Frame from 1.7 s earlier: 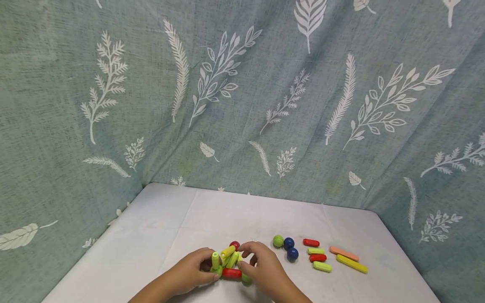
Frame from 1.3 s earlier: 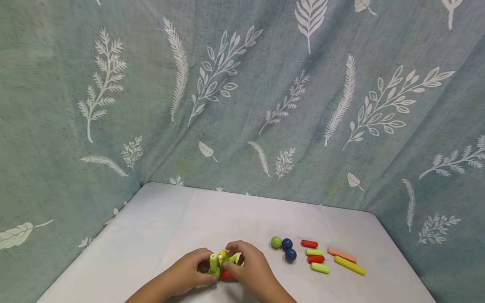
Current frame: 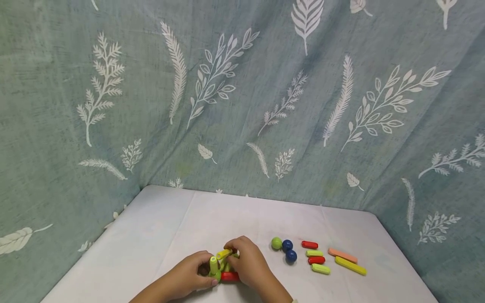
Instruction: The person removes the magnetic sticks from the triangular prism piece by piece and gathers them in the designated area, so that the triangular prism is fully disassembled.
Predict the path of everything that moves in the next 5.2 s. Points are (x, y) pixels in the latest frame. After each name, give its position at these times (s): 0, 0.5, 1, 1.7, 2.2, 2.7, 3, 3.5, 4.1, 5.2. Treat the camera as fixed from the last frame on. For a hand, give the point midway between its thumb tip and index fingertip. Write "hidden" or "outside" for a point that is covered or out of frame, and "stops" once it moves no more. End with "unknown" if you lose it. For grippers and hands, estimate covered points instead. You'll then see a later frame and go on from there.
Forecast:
long yellow magnetic stick: (224, 253) (225, 247) (228, 246) (239, 246) (254, 248) (269, 250) (281, 250) (297, 251) (316, 255) (351, 271)
right hand: (216, 253) (216, 251) (219, 251) (233, 251) (249, 252) (264, 252) (274, 252) (291, 253) (311, 258) (344, 274)

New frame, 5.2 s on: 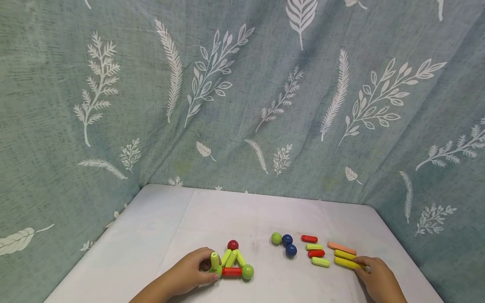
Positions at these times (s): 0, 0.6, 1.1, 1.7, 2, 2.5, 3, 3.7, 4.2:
right hand: (343, 267) (351, 267) (323, 253) (264, 267) (244, 268) (222, 259) (207, 259) (201, 266) (201, 266)

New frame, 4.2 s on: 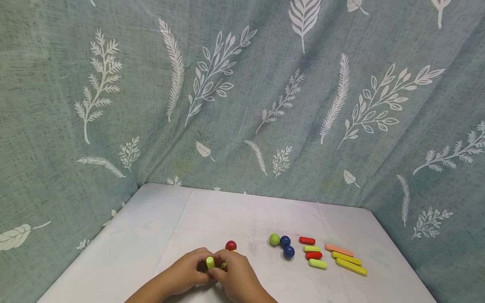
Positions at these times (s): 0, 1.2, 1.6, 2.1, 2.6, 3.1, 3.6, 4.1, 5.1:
short lime magnetic stick: (211, 263) (233, 257) (258, 258) (281, 259) (306, 263) (317, 268) (319, 270) stops
right hand: (200, 266) (222, 261) (247, 259) (270, 260) (295, 264) (305, 271) (307, 272) (307, 271) (266, 265)

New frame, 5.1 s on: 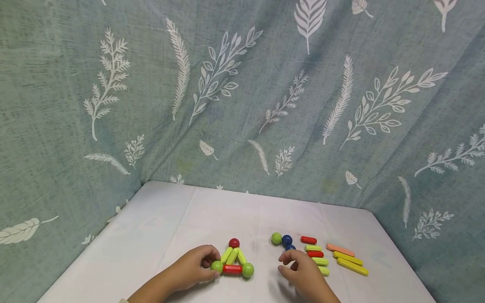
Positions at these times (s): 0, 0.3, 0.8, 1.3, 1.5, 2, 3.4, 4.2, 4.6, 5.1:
green magnetic ball: (248, 270) (248, 270) (247, 268) (247, 269) (247, 269) (248, 269) (254, 269) (272, 251) (277, 248) (278, 250)
right hand: (268, 263) (252, 266) (236, 265) (231, 270) (232, 269) (232, 270) (237, 271) (260, 250) (266, 247) (267, 249)

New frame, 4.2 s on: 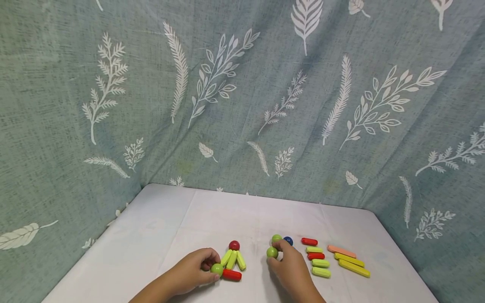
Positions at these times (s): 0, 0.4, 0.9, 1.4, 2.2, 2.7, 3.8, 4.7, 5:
short red magnetic stick: (232, 274) (232, 274) (232, 274) (232, 274) (234, 274) (233, 276) (231, 281) (247, 274) (257, 270)
right hand: (260, 252) (266, 249) (268, 251) (266, 249) (228, 276) (228, 278) (226, 279) (242, 272) (251, 269)

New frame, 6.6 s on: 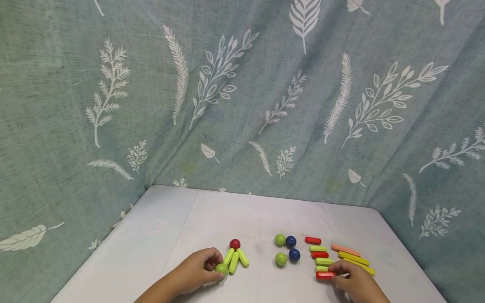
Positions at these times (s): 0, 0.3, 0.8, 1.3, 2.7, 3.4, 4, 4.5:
short lime magnetic stick: (242, 258) (242, 258) (242, 258) (242, 258) (241, 255) (241, 258) (244, 255) (253, 256)
right hand: (319, 275) (322, 277) (323, 277) (307, 265) (230, 257) (231, 260) (233, 256) (242, 256)

